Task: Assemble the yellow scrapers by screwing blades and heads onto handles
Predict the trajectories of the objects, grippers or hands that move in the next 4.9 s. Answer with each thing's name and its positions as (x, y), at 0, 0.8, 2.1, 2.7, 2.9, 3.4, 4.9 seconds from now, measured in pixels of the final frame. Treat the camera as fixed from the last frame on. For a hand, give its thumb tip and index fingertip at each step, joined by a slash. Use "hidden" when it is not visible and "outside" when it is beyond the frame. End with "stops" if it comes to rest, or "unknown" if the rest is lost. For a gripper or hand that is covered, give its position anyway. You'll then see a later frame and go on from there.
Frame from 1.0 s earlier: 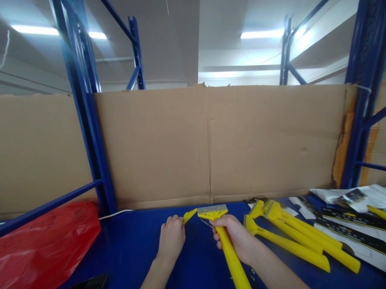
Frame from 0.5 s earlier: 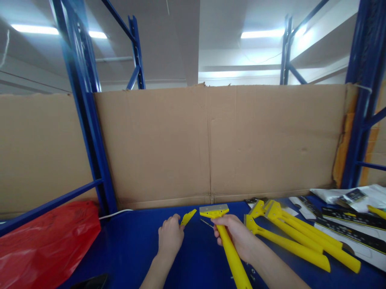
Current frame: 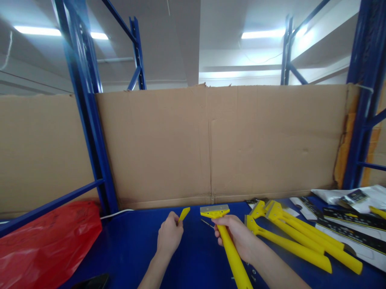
yellow scraper handle with blade: (230, 249) (225, 249) (224, 251) (225, 252) (225, 252) (234, 246) (237, 244)
yellow scraper head plate: (184, 214) (178, 204) (208, 211) (211, 214) (212, 215) (222, 205) (224, 205)
left hand: (179, 222)/(180, 223) (173, 212)/(171, 209) (199, 210)/(197, 212) (203, 213)/(198, 210) (204, 214)/(199, 209) (206, 213)/(202, 218) (215, 228)/(215, 231)
right hand: (213, 221)/(214, 220) (214, 230)/(212, 219) (208, 231)/(207, 224) (211, 215)/(208, 224) (210, 218)/(208, 224) (222, 208)/(219, 212) (223, 207)/(221, 211)

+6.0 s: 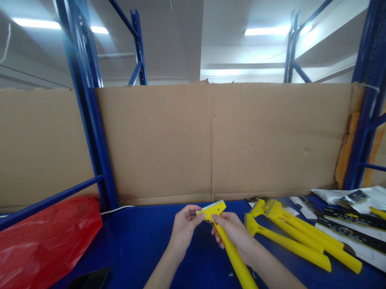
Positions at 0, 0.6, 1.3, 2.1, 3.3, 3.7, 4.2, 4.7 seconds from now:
yellow scraper handle with blade: (230, 249) (234, 244) (225, 208) (193, 191) (211, 191) (212, 189) (211, 192) (201, 195)
yellow scraper head plate: (213, 211) (217, 208) (206, 210) (204, 205) (226, 208) (226, 207) (224, 211) (216, 210)
left hand: (206, 214)/(201, 210) (201, 214)/(207, 209) (198, 213)/(205, 209) (200, 211)/(201, 213) (221, 218)/(222, 222) (221, 218)/(223, 220) (223, 219)/(223, 224) (217, 218)/(216, 218)
right hand: (212, 215)/(211, 220) (217, 211)/(214, 216) (217, 206)/(209, 215) (238, 274)/(231, 278) (219, 217)/(217, 224) (220, 215)/(218, 220) (220, 217)/(232, 218) (223, 216)/(228, 222)

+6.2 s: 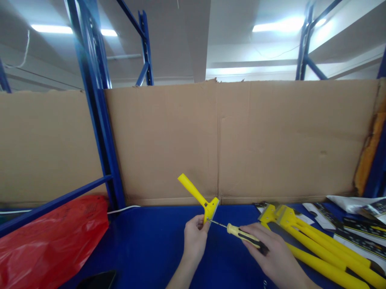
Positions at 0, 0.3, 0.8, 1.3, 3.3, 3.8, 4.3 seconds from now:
left hand: (213, 219)/(211, 217) (213, 218)/(211, 217) (210, 220)/(211, 219) (207, 220)/(209, 219) (204, 223)/(209, 221) stops
right hand: (245, 236)/(237, 231) (244, 237)/(237, 232) (248, 239)/(240, 227) (245, 237)/(240, 227) (249, 230)/(247, 225) stops

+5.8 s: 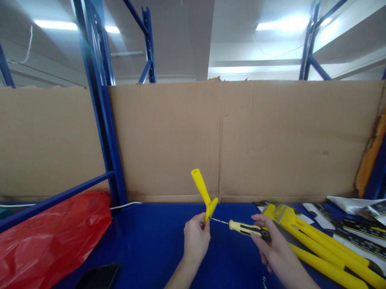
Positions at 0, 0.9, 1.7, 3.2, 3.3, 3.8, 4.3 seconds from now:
yellow scraper handle with blade: (204, 193) (207, 194) (208, 194) (252, 246) (253, 241) (257, 233) (256, 236)
yellow scraper head plate: (211, 210) (212, 210) (211, 211) (228, 213) (230, 207) (241, 196) (237, 199)
left hand: (207, 220)/(212, 224) (205, 222)/(210, 225) (204, 221)/(209, 224) (212, 221)/(220, 214) (216, 224)/(225, 216) (261, 276)/(259, 269) (248, 275)/(256, 272)
right hand: (250, 226)/(252, 218) (253, 223)/(251, 219) (250, 233)/(248, 227) (247, 233)/(240, 233) (247, 234)/(241, 229) (248, 225)/(243, 213) (246, 228)/(240, 216)

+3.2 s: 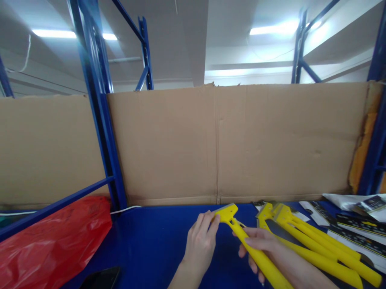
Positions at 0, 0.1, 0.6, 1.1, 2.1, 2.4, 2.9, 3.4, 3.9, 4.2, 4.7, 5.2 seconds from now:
yellow scraper handle with blade: (249, 244) (249, 239) (254, 231) (253, 234) (238, 246) (237, 248) (241, 250) (248, 248) (208, 202) (208, 204) (223, 212) (224, 210)
yellow scraper head plate: (226, 213) (228, 207) (237, 196) (234, 199) (220, 222) (220, 227) (221, 222) (225, 220) (215, 218) (217, 222) (230, 237) (231, 234)
left hand: (210, 221)/(218, 214) (214, 224)/(223, 216) (259, 273)/(257, 267) (247, 273)/(254, 270) (223, 221)/(217, 216) (224, 224)/(217, 221) (219, 224)/(222, 213) (212, 231)/(228, 217) (218, 219)/(217, 215) (223, 221)/(219, 218) (240, 236)/(238, 234) (240, 236)/(239, 233)
right hand: (244, 231)/(237, 233) (243, 232)/(238, 229) (244, 224)/(240, 213) (243, 227)/(237, 215) (237, 257)/(227, 246) (240, 261)/(231, 240) (237, 254)/(234, 255) (243, 233)/(242, 257) (249, 281)/(242, 278) (246, 267)/(243, 274) (238, 233)/(237, 241) (236, 229)/(241, 238)

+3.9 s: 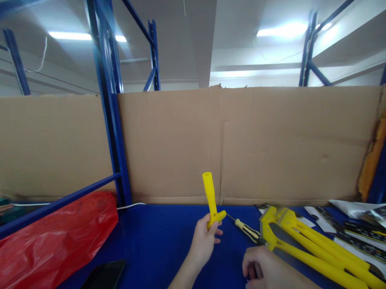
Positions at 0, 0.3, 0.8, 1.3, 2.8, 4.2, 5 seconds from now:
yellow scraper handle with blade: (212, 202) (211, 204) (227, 213) (227, 211) (199, 206) (199, 205) (204, 204)
yellow scraper head plate: (218, 218) (220, 222) (233, 238) (234, 235) (211, 222) (208, 220) (208, 220)
pale yellow and black screwdriver: (244, 227) (244, 227) (244, 227) (244, 227) (246, 219) (239, 228) (240, 228)
left hand: (222, 219)/(220, 216) (227, 222)/(222, 219) (243, 237)/(241, 235) (244, 238)/(243, 235) (213, 223)/(213, 219) (209, 224)/(210, 216) (212, 223)/(212, 216)
right hand: (252, 283)/(245, 280) (249, 270)/(245, 276) (241, 234)/(240, 243) (240, 230)/(244, 240) (255, 224)/(248, 217) (253, 235)/(246, 230) (254, 228)/(249, 220)

